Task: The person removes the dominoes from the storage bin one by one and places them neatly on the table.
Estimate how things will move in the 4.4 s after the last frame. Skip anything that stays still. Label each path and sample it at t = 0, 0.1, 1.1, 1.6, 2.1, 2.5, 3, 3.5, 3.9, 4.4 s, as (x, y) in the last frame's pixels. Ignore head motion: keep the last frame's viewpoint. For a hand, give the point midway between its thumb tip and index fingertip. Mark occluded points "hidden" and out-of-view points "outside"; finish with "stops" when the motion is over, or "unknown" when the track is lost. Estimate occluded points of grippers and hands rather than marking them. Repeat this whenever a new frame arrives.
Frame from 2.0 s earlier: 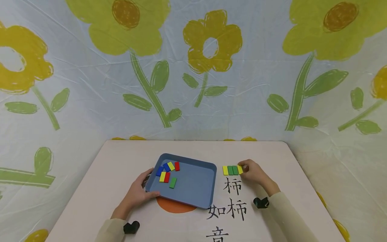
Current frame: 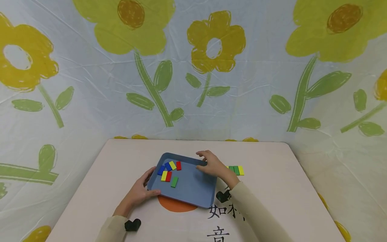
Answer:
red domino: (178, 165) (178, 165) (179, 169) (180, 172) (180, 173) (180, 173) (178, 173) (185, 173) (195, 166) (207, 165)
right hand: (196, 161) (193, 163) (179, 172) (181, 171) (180, 171) (179, 174) (178, 174) (184, 174) (194, 169) (206, 167)

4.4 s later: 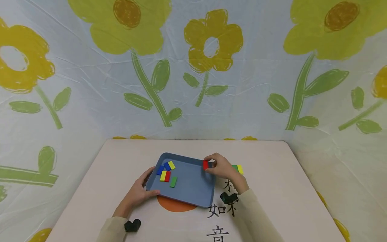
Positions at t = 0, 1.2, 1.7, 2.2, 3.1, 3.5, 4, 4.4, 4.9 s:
red domino: (206, 165) (239, 170) (244, 170) stops
right hand: (205, 167) (239, 171) (245, 171) (246, 171) (248, 164) (231, 155) (204, 154) (187, 157) (177, 169)

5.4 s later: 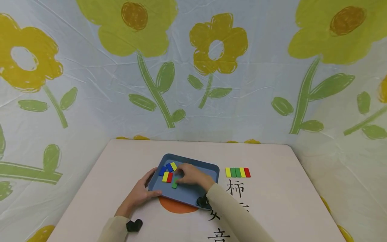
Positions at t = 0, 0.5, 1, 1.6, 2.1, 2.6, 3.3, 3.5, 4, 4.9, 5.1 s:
green domino: (175, 184) (181, 178) (181, 177) (182, 178) (192, 171) (213, 164) (239, 163) (244, 165) (253, 171) stops
right hand: (175, 179) (181, 175) (179, 178) (180, 181) (191, 173) (211, 164) (238, 164) (243, 166) (252, 172) stops

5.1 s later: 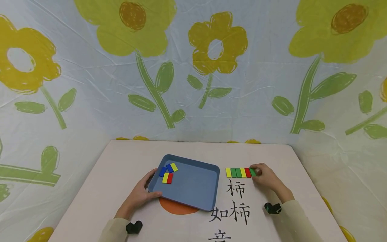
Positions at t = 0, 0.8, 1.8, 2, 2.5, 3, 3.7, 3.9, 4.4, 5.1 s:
right hand: (253, 175) (252, 174) (228, 160) (219, 159) (197, 160) (182, 167) (173, 170) (172, 169) (173, 169) (178, 172)

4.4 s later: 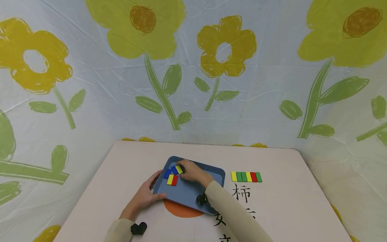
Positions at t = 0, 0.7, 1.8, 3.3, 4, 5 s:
yellow domino: (179, 169) (185, 172) (235, 165) (264, 176) stops
right hand: (178, 171) (183, 174) (234, 166) (264, 178) stops

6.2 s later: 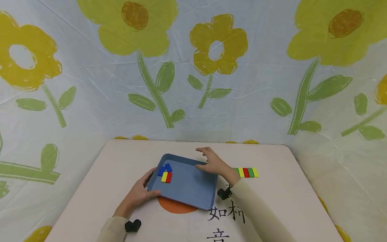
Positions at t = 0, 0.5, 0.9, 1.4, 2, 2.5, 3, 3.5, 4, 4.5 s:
blue domino: (168, 167) (168, 167) (168, 167) (169, 168) (169, 169) (174, 167) (195, 161) (225, 159) (246, 163) (256, 168)
right hand: (196, 158) (177, 165) (171, 168) (169, 167) (168, 169) (173, 169) (194, 162) (225, 161) (246, 165) (256, 170)

